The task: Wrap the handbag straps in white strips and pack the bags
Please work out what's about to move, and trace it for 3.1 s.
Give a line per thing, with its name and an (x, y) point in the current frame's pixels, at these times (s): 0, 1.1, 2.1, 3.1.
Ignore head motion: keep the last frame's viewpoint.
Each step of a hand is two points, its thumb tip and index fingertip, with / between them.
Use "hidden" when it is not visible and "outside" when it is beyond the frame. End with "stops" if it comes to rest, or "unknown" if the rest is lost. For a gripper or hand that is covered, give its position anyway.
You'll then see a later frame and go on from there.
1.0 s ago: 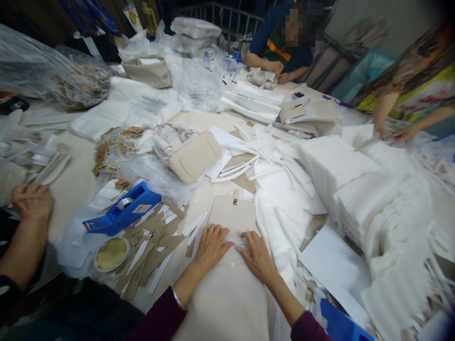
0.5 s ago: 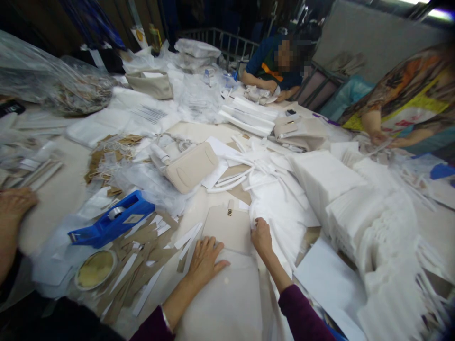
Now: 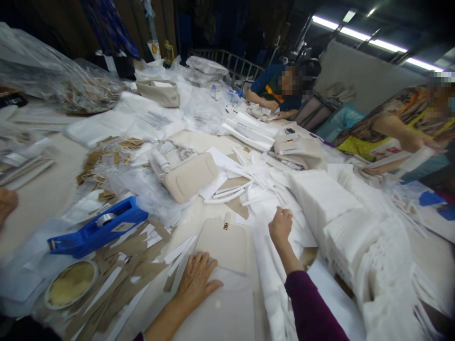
beige handbag with wrapped straps: (222, 277) (218, 300) (214, 305) outside
white foam wrapping sheet: (272, 248) (275, 265) stops
left hand: (218, 285)/(217, 266) (217, 287)/(212, 266) (216, 286)/(215, 282) (206, 325)/(212, 284)
right hand: (276, 221)/(274, 209) (220, 269)/(216, 273) (227, 228)/(231, 228) (219, 324)/(219, 315)

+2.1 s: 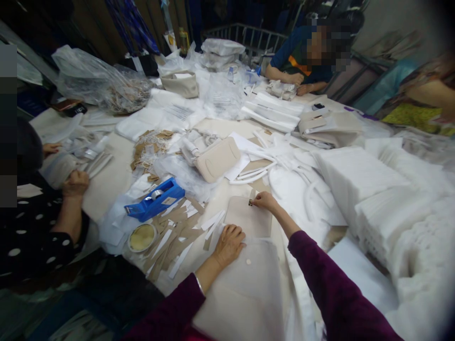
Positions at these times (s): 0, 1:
beige handbag with wrapped straps: (246, 254) (237, 314)
left hand: (245, 246)/(244, 243) (239, 272)/(241, 244)
right hand: (251, 202)/(255, 203) (249, 271)/(249, 266)

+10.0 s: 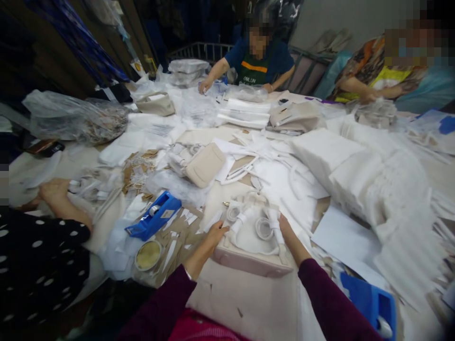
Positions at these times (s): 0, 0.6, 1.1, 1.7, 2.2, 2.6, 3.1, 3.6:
beige handbag with wrapped straps: (252, 239) (245, 233) (248, 237) (249, 230) (250, 234) (252, 238) (251, 267) (248, 284)
left hand: (228, 227)/(227, 229) (224, 234)/(229, 229) (223, 238)/(226, 235) (225, 238)/(228, 232) (224, 237)/(223, 235) (217, 250)/(225, 237) (226, 260)/(225, 250) (220, 279)/(219, 270)
right hand: (272, 215)/(270, 213) (260, 249)/(256, 245) (236, 243)/(231, 240) (235, 238)/(230, 241) (239, 245)/(231, 240) (297, 254)/(297, 246) (282, 266)/(283, 261) (285, 278)/(284, 275)

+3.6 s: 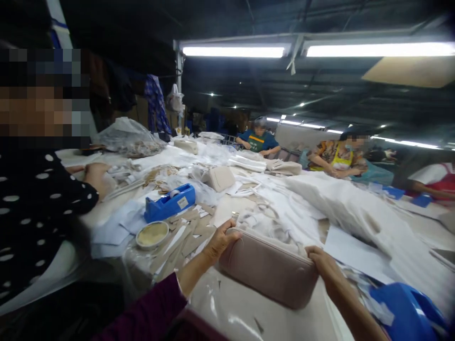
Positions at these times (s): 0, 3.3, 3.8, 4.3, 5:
right hand: (306, 251)/(305, 253) (301, 267)/(296, 255) (303, 258)/(298, 246) (305, 261)/(308, 245) (293, 249)/(303, 239)

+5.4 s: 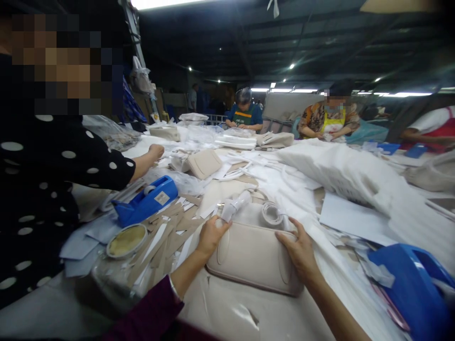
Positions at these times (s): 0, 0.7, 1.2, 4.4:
beige handbag with wrapped straps: (253, 246) (258, 258) (257, 256) (263, 235)
left hand: (231, 224)/(226, 225) (239, 230)/(228, 215) (237, 208)/(239, 197) (262, 251)/(265, 232)
right hand: (281, 233)/(291, 221) (245, 243)/(240, 244) (245, 243)/(240, 243) (306, 265)/(305, 256)

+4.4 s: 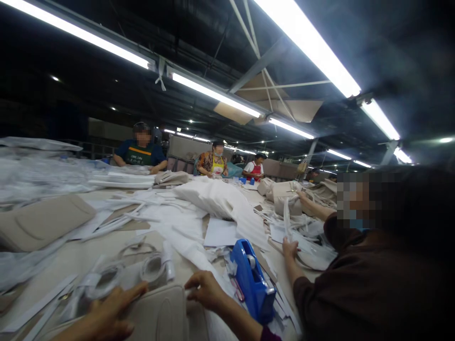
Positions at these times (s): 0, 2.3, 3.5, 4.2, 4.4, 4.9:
beige handbag with wrapped straps: (135, 298) outside (128, 319) (140, 321) (139, 329) (140, 324)
left hand: (128, 324)/(141, 291) outside/(115, 320) unknown
right hand: (182, 304)/(181, 294) outside/(133, 314) (117, 327)/(127, 317) (166, 251)/(162, 245) (163, 253)/(157, 252) (144, 251)/(138, 248)

